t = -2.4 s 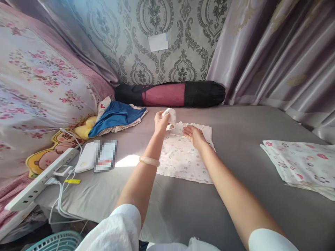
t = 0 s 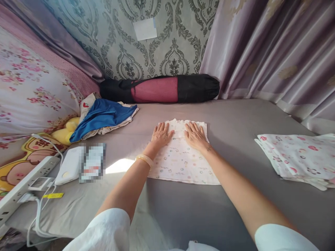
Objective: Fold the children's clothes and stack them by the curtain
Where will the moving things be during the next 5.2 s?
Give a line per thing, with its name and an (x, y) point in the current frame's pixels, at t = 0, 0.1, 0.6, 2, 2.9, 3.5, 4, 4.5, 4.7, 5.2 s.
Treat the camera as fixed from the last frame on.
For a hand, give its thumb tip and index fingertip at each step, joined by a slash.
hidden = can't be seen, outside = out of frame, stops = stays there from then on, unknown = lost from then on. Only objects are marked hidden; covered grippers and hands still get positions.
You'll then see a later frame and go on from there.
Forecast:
pale pink printed child's shirt: (182, 151) (182, 151) (182, 151) (183, 151) (186, 165) (185, 144) stops
left hand: (173, 131)/(168, 124) (173, 131)/(168, 124) (173, 143)/(170, 131) (157, 170)/(154, 158) (150, 181)/(148, 179) (147, 139)/(159, 138) (152, 128)/(160, 130) (155, 129)/(157, 129) (161, 130)/(162, 128) (183, 144)/(183, 134)
right hand: (186, 131)/(185, 125) (186, 132)/(186, 125) (190, 142)/(188, 133) (214, 175)/(212, 171) (243, 194)/(235, 189) (228, 146)/(216, 140) (223, 133)/(209, 131) (221, 133)/(213, 130) (217, 133)/(208, 130) (185, 143)/(184, 133)

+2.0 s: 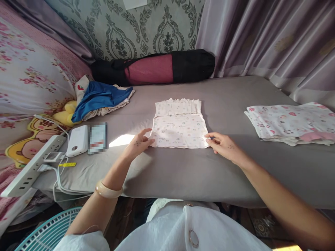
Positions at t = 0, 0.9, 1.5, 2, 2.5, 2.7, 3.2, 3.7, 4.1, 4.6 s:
pale pink printed child's shirt: (179, 125) (182, 133) (181, 119) stops
left hand: (156, 139)/(153, 132) (150, 143)/(149, 144) (145, 112)/(157, 113) (150, 104)/(157, 107) (152, 106)/(155, 108) (158, 106)/(159, 106) (179, 119)/(179, 111) (179, 118)/(180, 111) (179, 118)/(177, 110) (174, 117)/(167, 110)
right hand: (206, 139)/(204, 139) (226, 145)/(222, 145) (218, 113)/(209, 111) (215, 104)/(203, 106) (213, 105)/(207, 105) (210, 105)/(203, 105) (181, 118)/(180, 110) (182, 118)/(179, 111) (184, 118)/(183, 110) (188, 116)/(192, 109)

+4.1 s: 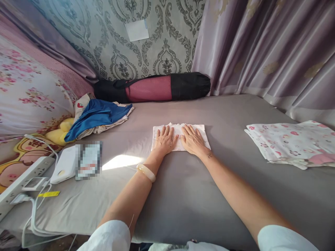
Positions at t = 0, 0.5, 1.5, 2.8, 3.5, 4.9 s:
left hand: (178, 136)/(175, 128) (172, 135)/(165, 128) (151, 124)/(154, 126) (133, 130)/(136, 128) (134, 130)/(136, 128) (164, 134)/(166, 128)
right hand: (182, 136)/(182, 127) (187, 134)/(190, 126) (187, 132)/(190, 124) (163, 131)/(168, 124) (158, 132)/(161, 125) (172, 135)/(173, 127)

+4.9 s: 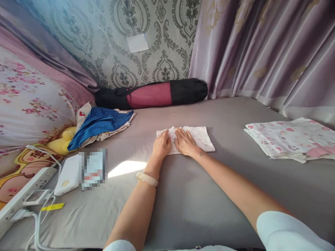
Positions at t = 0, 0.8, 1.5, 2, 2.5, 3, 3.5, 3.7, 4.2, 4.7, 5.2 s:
pale pink printed child's shirt: (185, 140) (185, 140) (185, 140) (184, 141) (184, 141) (186, 137) (186, 117) (188, 131) (186, 143) stops
left hand: (168, 138)/(170, 132) (174, 140)/(169, 134) (173, 139)/(169, 134) (166, 134)/(166, 132) (166, 134)/(165, 133) (165, 129)/(163, 130) (161, 119)/(165, 115) (161, 132)/(167, 129) (159, 157)/(170, 152) (181, 140)/(181, 132) (183, 139)/(181, 134)
right hand: (176, 138)/(176, 131) (183, 137)/(185, 129) (193, 136)/(195, 129) (199, 131)/(196, 128) (198, 132)/(197, 129) (203, 125)/(202, 123) (210, 115)/(205, 113) (213, 128)/(207, 128) (217, 151)/(207, 150) (185, 140)/(182, 133) (186, 140)/(182, 133)

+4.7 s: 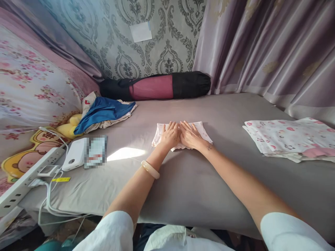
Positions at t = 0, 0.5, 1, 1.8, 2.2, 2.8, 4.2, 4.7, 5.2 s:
left hand: (177, 132)/(178, 125) (179, 131)/(178, 127) (175, 131)/(171, 126) (167, 129)/(164, 125) (153, 119)/(157, 120) (136, 127)/(140, 122) (137, 125)/(138, 122) (156, 120)/(158, 121) (178, 136)/(177, 132)
right hand: (181, 133)/(179, 125) (182, 133)/(179, 126) (186, 131)/(184, 125) (195, 128)/(197, 123) (183, 128)/(185, 122) (172, 131)/(174, 125) (166, 131)/(168, 124) (174, 129)/(175, 123) (183, 131)/(183, 126)

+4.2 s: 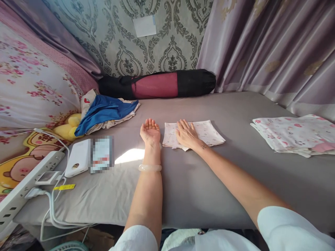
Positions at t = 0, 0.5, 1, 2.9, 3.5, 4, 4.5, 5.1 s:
pale pink printed child's shirt: (192, 135) (192, 135) (192, 135) (193, 135) (276, 118) (325, 122) (316, 129) (304, 131)
left hand: (145, 125)/(147, 121) (166, 119)/(168, 120) (188, 135)/(187, 132) (182, 123)/(174, 125) (254, 111)/(248, 114) (288, 120)/(283, 122) (286, 127)/(282, 130) (294, 140)/(288, 130)
right hand: (176, 130)/(177, 123) (184, 128)/(184, 122) (193, 130)/(191, 124) (216, 128)/(215, 129) (312, 109)/(309, 109) outside outside (324, 124)/(318, 121)

